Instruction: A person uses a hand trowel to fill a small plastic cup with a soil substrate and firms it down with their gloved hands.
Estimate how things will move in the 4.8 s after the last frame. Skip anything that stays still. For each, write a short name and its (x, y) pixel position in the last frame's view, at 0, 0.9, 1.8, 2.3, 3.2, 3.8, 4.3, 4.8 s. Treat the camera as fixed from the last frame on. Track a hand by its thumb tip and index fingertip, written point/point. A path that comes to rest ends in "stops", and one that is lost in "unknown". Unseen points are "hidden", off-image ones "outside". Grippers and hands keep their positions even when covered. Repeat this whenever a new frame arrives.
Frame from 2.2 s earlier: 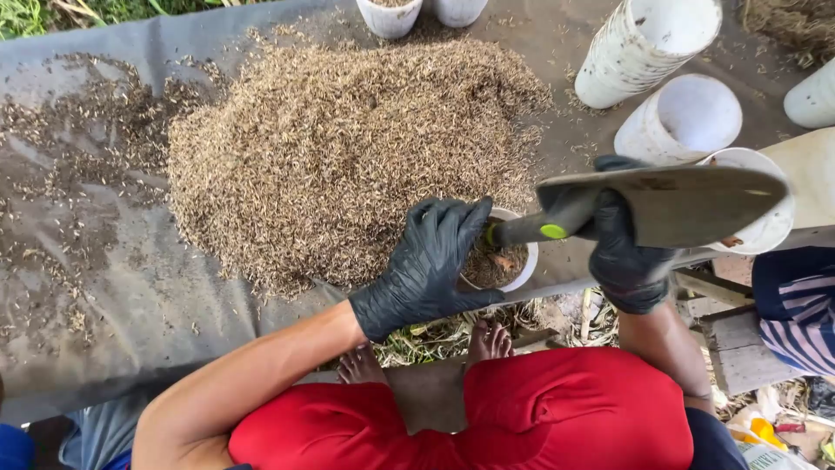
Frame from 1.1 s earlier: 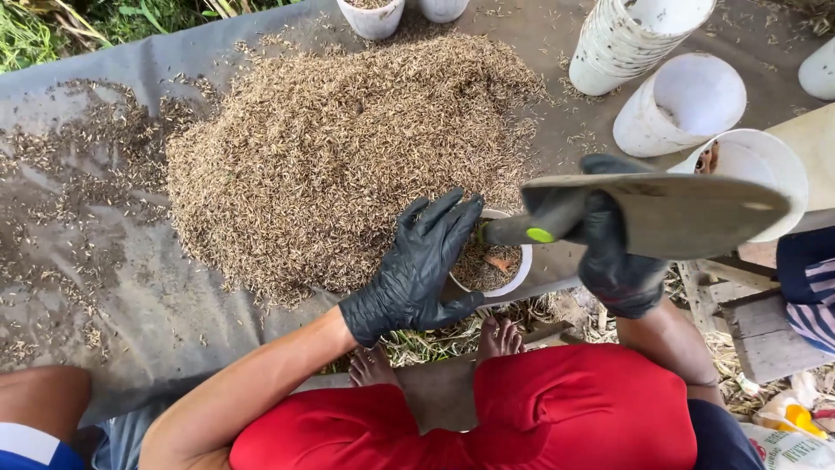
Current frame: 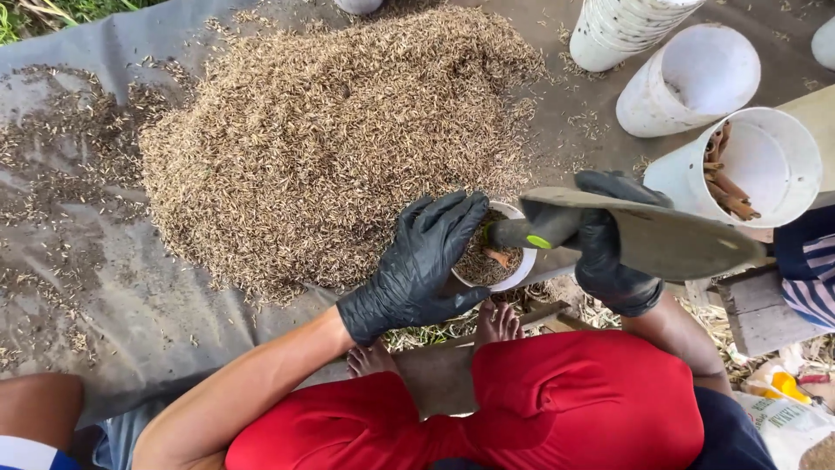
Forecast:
hand trowel with green-dotted handle: (607, 230) (569, 210) (589, 216) (581, 219) (602, 225) (583, 219) (681, 225) (606, 208)
right hand: (578, 210)/(582, 196) (546, 187)/(548, 167) (578, 191)/(578, 171) (542, 193)/(549, 175) (590, 206)/(583, 175) (560, 196)/(553, 186) (669, 203)/(679, 173) (590, 199)/(588, 172)

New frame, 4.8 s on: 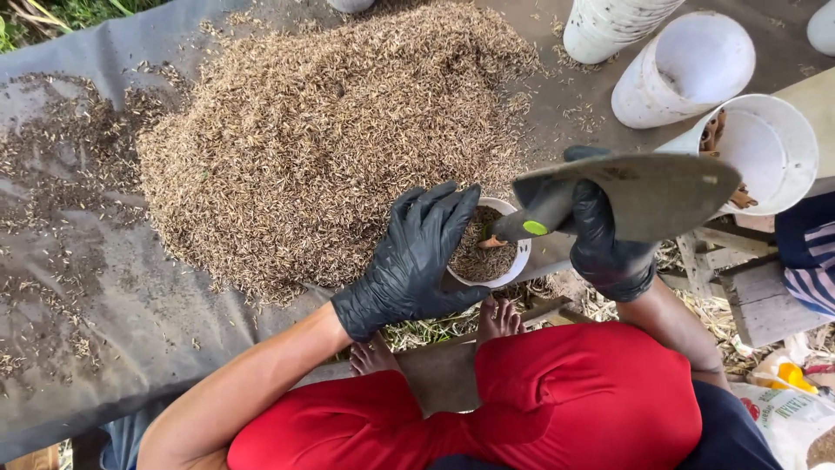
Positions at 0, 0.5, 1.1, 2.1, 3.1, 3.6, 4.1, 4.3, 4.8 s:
hand trowel with green-dotted handle: (603, 198) (642, 227) (652, 220) (630, 192) (565, 229) (559, 267) (556, 272) (556, 272) (591, 270)
left hand: (491, 285)/(474, 191) (506, 278)/(468, 185) (488, 283)/(467, 193) (485, 282)/(464, 192) (492, 280)/(451, 178) (490, 286)/(459, 180) (490, 284)/(460, 182) (488, 283)/(461, 183) (489, 283)/(460, 189)
right hand: (586, 190)/(584, 163) (624, 202)/(634, 176) (634, 194)/(639, 168) (603, 172)/(601, 146) (544, 157)/(547, 158) (711, 220)/(691, 243) (684, 199)/(687, 238) (658, 201)/(678, 241) (587, 266)/(587, 252)

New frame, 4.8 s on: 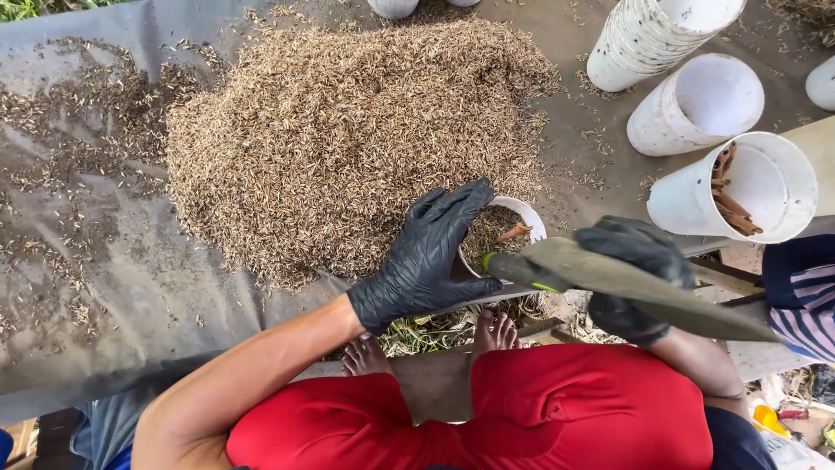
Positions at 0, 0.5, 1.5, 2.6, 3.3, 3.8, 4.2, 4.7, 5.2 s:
hand trowel with green-dotted handle: (607, 281) (645, 273) (662, 219) (546, 218) (589, 265) (618, 274) (657, 243) (629, 199) (612, 166)
left hand: (507, 285)/(488, 191) (507, 283)/(490, 189) (509, 283)/(491, 190) (508, 283)/(491, 186) (511, 282)/(493, 187) (509, 285)/(491, 189) (501, 284)/(505, 225) (498, 286)/(498, 241) (509, 291)/(507, 244)
right hand: (604, 275)/(602, 264) (636, 259)/(629, 230) (637, 202)/(639, 175) (552, 213)/(540, 180) (592, 274)/(586, 229) (604, 286)/(603, 241) (638, 228)/(634, 200) (619, 177)/(630, 154) (592, 140)/(614, 128)

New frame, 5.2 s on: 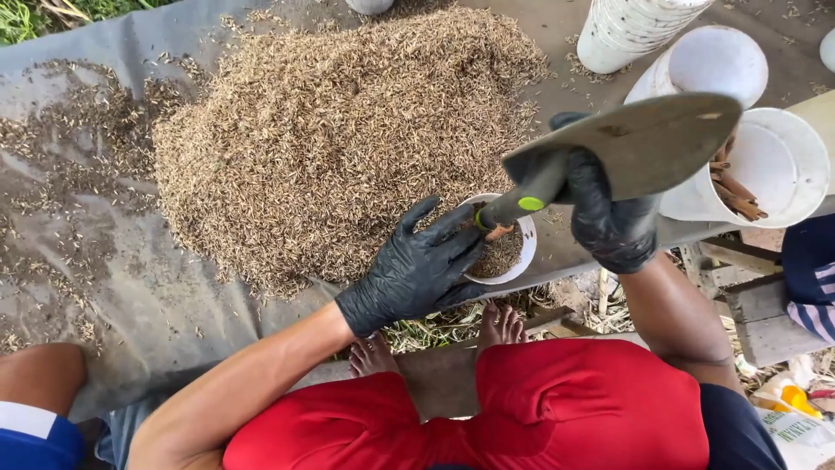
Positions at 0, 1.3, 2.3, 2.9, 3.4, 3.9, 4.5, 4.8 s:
hand trowel with green-dotted handle: (594, 159) (575, 200) (596, 180) (538, 160) (608, 174) (614, 237) stops
left hand: (494, 292)/(492, 244) (489, 284)/(477, 203) (487, 283)/(471, 204) (472, 281)/(460, 187) (491, 281)/(480, 198) (497, 283)/(476, 193) (494, 284)/(478, 197) (490, 280)/(476, 195)
right hand: (572, 133)/(594, 119) (586, 174)/(596, 160) (611, 236)/(605, 186) (557, 191)/(549, 156) (651, 218)/(623, 177) (669, 285)/(662, 236) (665, 287)/(644, 237) (675, 289)/(655, 233)

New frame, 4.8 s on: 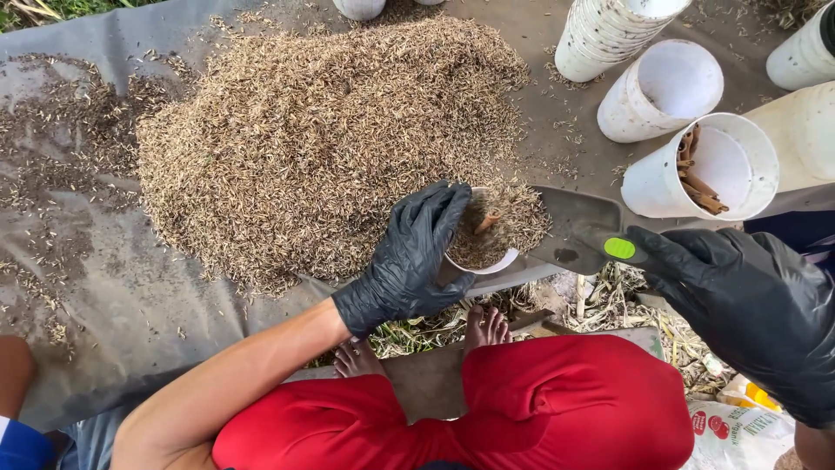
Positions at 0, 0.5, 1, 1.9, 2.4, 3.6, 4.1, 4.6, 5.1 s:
hand trowel with green-dotted handle: (590, 235) (601, 232) (609, 230) (574, 207) (553, 176) (594, 225) (612, 210) (587, 209) (598, 204)
right hand: (649, 277)/(630, 225) (675, 267)/(653, 220) (694, 264)/(666, 226) (628, 225)/(635, 226) (608, 203)/(595, 170) (677, 254)/(656, 220) (691, 241)/(674, 207) (647, 239)/(646, 208) (655, 240)/(645, 205)

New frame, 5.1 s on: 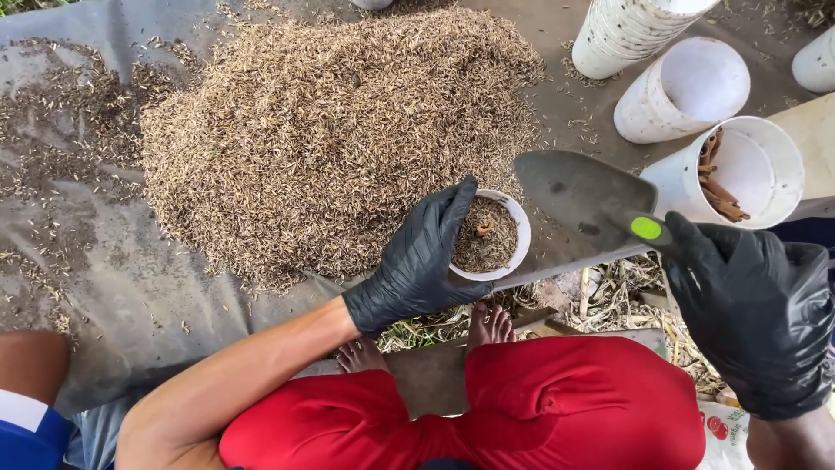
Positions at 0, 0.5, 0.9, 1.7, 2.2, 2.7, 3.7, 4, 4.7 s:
hand trowel with green-dotted handle: (613, 208) (598, 211) (557, 194) (602, 221) (608, 202) (578, 222) (578, 219) (580, 227) (592, 164)
left hand: (500, 279)/(464, 183) (495, 282)/(459, 184) (493, 284)/(460, 188) (480, 290)/(456, 194) (482, 282)/(453, 197) (485, 281)/(455, 194) (481, 277)/(456, 191) (478, 277)/(456, 193) (485, 282)/(451, 192)
right hand: (672, 247)/(664, 211) (656, 264)/(648, 219) (594, 221)/(612, 195) (667, 249)/(659, 217) (659, 234)/(668, 198) (634, 241)/(641, 212) (634, 250)/(622, 212) (634, 256)/(620, 219) (638, 205)/(645, 176)

